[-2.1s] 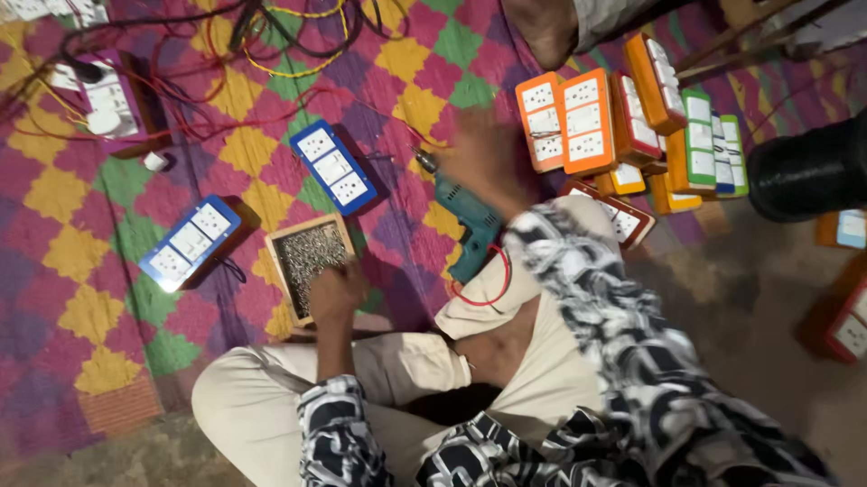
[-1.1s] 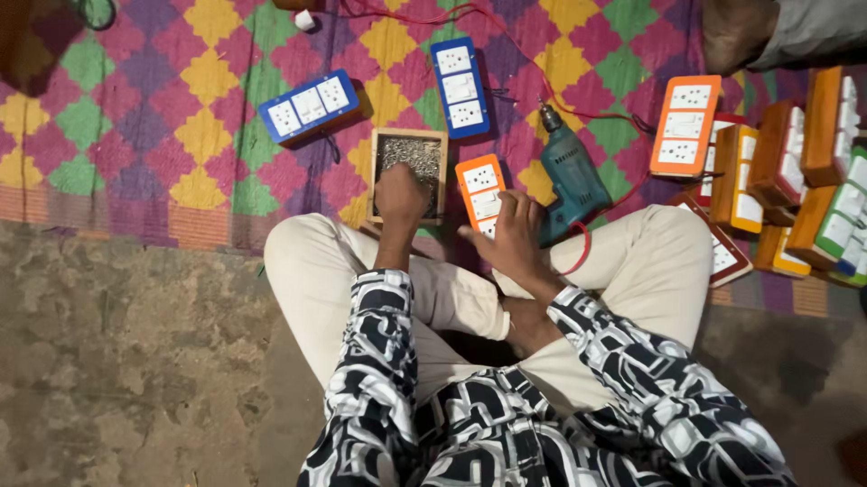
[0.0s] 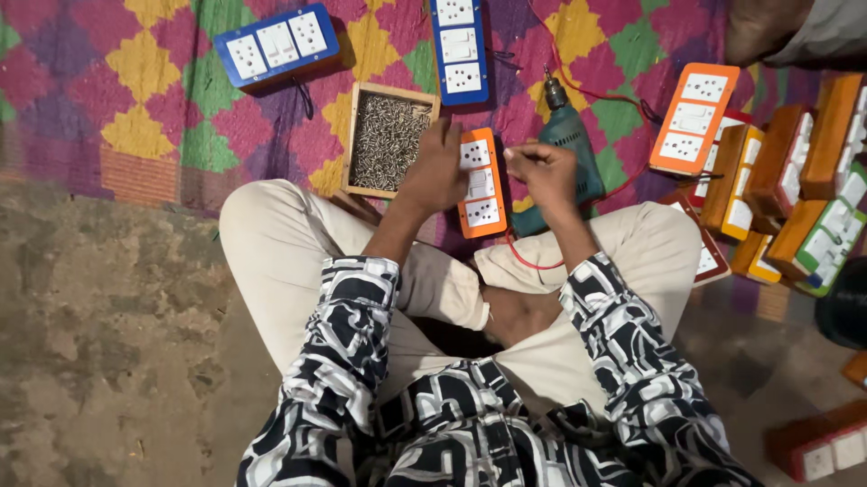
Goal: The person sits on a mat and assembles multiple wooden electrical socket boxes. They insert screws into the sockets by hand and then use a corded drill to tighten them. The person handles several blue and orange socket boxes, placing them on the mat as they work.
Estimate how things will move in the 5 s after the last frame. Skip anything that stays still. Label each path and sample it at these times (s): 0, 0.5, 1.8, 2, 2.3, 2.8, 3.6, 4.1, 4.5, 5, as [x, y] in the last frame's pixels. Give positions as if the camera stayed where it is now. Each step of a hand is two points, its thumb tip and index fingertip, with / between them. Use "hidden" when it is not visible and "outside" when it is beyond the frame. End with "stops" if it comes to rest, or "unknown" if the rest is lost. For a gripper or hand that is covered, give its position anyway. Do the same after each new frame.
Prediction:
orange socket box: [478, 183] [482, 187] [481, 205] stops
handful of small screws: hidden hidden hidden hidden hidden hidden hidden hidden [487, 174] [515, 201]
left hand: [469, 177]/[457, 121] [475, 234]/[474, 137] [509, 220]/[493, 150] [511, 222]/[490, 146] [510, 224]/[490, 142] [508, 206]/[486, 145] [438, 163]/[436, 140] [385, 145]/[382, 144] [477, 162]/[479, 163] [521, 190]/[519, 205]
right hand: [507, 154]/[507, 152] [505, 167]/[505, 170] [502, 181]/[504, 181] [501, 181]/[507, 181] [502, 178]/[506, 178] [506, 179]/[505, 176] [515, 168]/[514, 168] [533, 210]/[527, 206] [528, 188]/[520, 181] [525, 200]/[523, 184]

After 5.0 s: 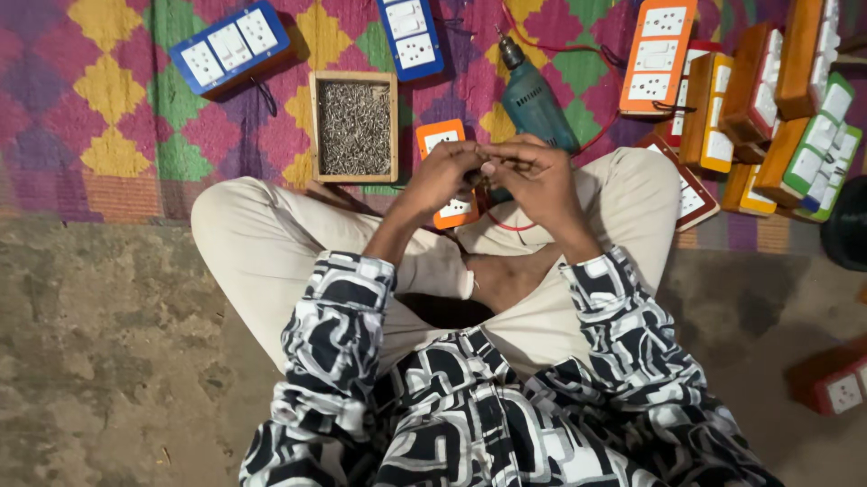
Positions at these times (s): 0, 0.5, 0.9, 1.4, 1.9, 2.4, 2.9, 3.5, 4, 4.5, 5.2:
left hand: [486, 157]/[487, 172] [462, 179]/[452, 187] [434, 202]/[434, 201] [447, 189]/[443, 176] [467, 140]/[465, 177] [441, 103]/[429, 147] [408, 90]/[411, 134] [429, 138]/[422, 162] [415, 158]/[426, 160] [432, 159]/[431, 161] [443, 144]/[446, 161]
right hand: [490, 165]/[486, 149] [495, 175]/[497, 180] [483, 195]/[491, 199] [478, 194]/[499, 191] [479, 154]/[471, 149] [462, 174]/[464, 175] [459, 205]/[450, 200] [448, 204]/[454, 207] [446, 202]/[453, 206] [435, 155]/[424, 148] [450, 151]/[439, 152]

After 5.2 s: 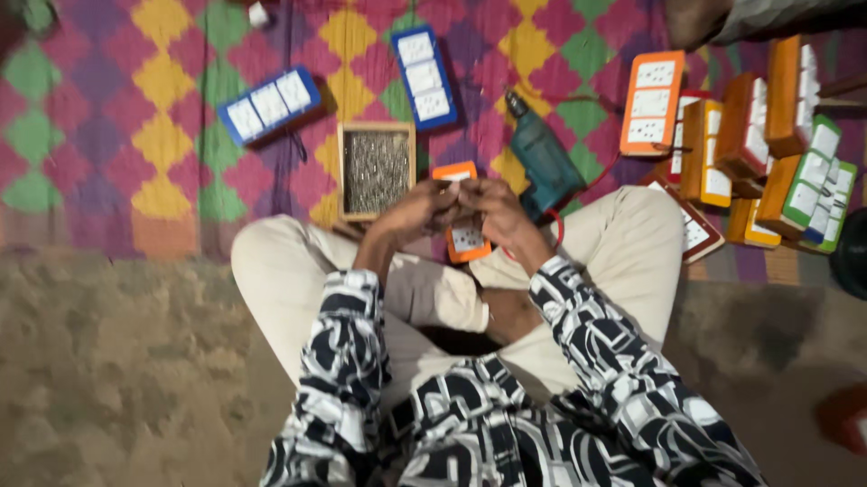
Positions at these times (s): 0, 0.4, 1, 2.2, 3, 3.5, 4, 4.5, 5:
orange socket box: [462, 211] [462, 211] [462, 211] [462, 211] [464, 212] [463, 208] [462, 208] [445, 203] [446, 203]
left hand: [457, 186]/[460, 201] [430, 154]/[434, 175] [421, 140]/[425, 164] [456, 223]/[448, 224] [454, 222]/[447, 227] [463, 244]/[460, 236] [465, 246]/[468, 244] [482, 240]/[477, 237] [462, 227]/[453, 222]
right hand: [464, 192]/[454, 193] [472, 183]/[475, 177] [463, 189]/[459, 187] [443, 189]/[453, 186] [446, 189]/[451, 166] [442, 183]/[446, 161] [439, 181]/[450, 166] [428, 187]/[441, 180] [423, 174]/[433, 170]

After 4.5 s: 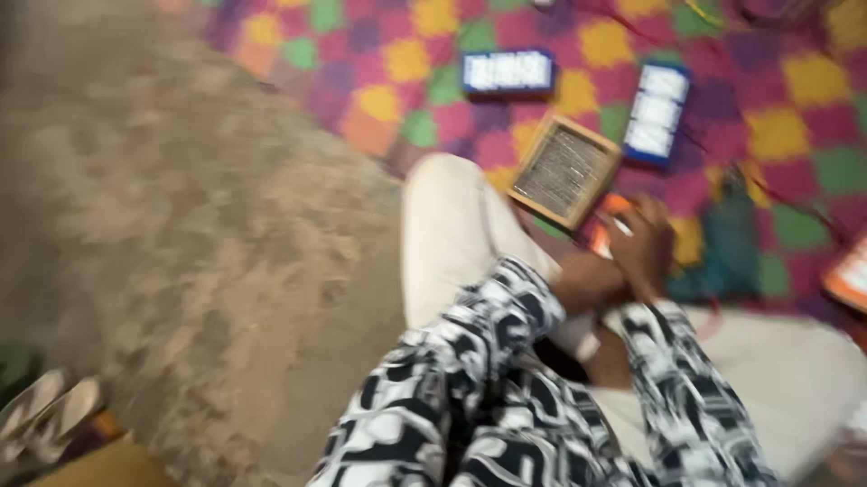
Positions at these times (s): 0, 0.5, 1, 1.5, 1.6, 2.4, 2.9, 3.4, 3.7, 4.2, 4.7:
left hand: [617, 294]/[612, 289] [608, 271]/[601, 262] [592, 263]/[590, 255] [610, 248]/[599, 243] [604, 222]/[595, 234] [723, 364]/[736, 303] [588, 221]/[582, 219] [593, 222]/[591, 219] [594, 223]/[596, 220] stops
right hand: [599, 218]/[615, 219] [598, 205]/[609, 207] [595, 204]/[612, 197] [598, 210]/[611, 204] [599, 212]/[612, 205] [710, 262]/[693, 261] [658, 244]/[654, 256] [666, 241]/[661, 255] [669, 240]/[662, 255] [668, 240]/[663, 252] [663, 235]/[658, 255]

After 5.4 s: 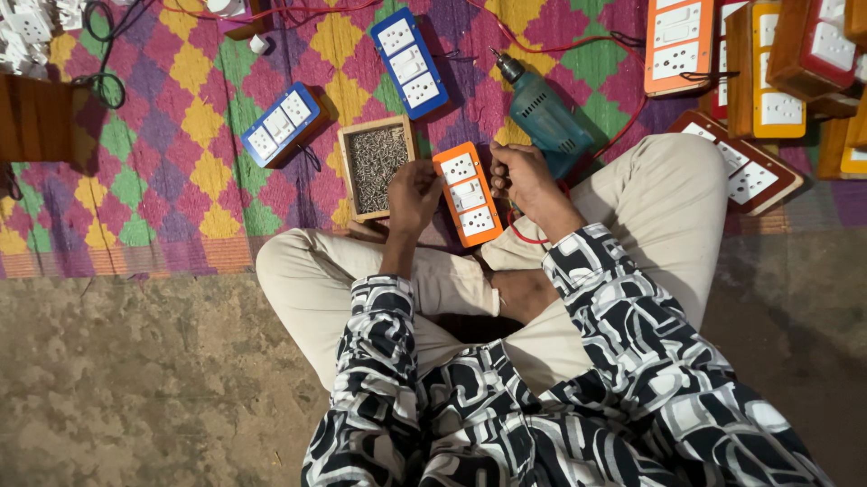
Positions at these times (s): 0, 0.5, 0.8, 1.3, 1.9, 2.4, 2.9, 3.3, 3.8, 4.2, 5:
left hand: [441, 178]/[432, 166] [440, 180]/[440, 175] [438, 179]/[435, 175] [442, 180]/[439, 171] [442, 176]/[436, 176] [438, 180]/[441, 172] [441, 176]/[439, 176] [445, 177]/[439, 177] [441, 182]/[446, 169] [446, 178]/[441, 176] [468, 228]/[457, 228]
right hand: [493, 144]/[502, 163] [494, 145]/[504, 164] [495, 145]/[504, 163] [494, 145]/[505, 164] [495, 145]/[506, 164] [495, 145]/[506, 163] [497, 146]/[508, 164] [494, 161]/[498, 181] [483, 157]/[491, 183] [492, 151]/[491, 185] [493, 151]/[498, 179]

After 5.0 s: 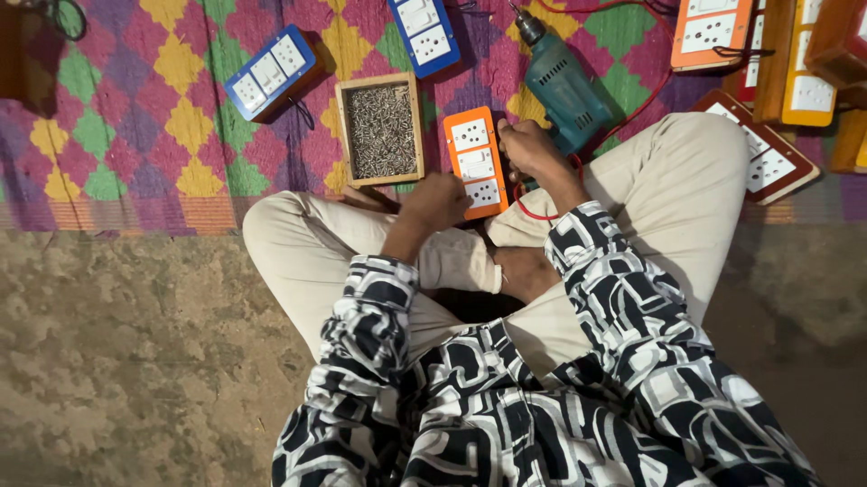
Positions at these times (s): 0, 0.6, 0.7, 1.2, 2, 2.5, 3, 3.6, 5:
orange socket box: [475, 164] [475, 164] [475, 164] [475, 154] [435, 19] [441, 25] stops
orange socket box: [713, 9] [713, 9] [713, 9] [713, 9] [713, 9] [731, 3] outside [480, 148] [482, 161]
left hand: [468, 199]/[456, 199] [456, 196]/[456, 190] [457, 199]/[458, 191] [507, 179]/[453, 160] [462, 50]/[406, 38] outside outside [497, 175]/[461, 131] [516, 188]/[469, 157]
right hand: [500, 119]/[503, 150] [500, 121]/[499, 143] [500, 125]/[497, 144] [546, 100]/[548, 120] [605, 87]/[601, 101] [558, 187]/[556, 185] [548, 171]/[542, 170] [556, 96]/[549, 103] [543, 112]/[541, 115]

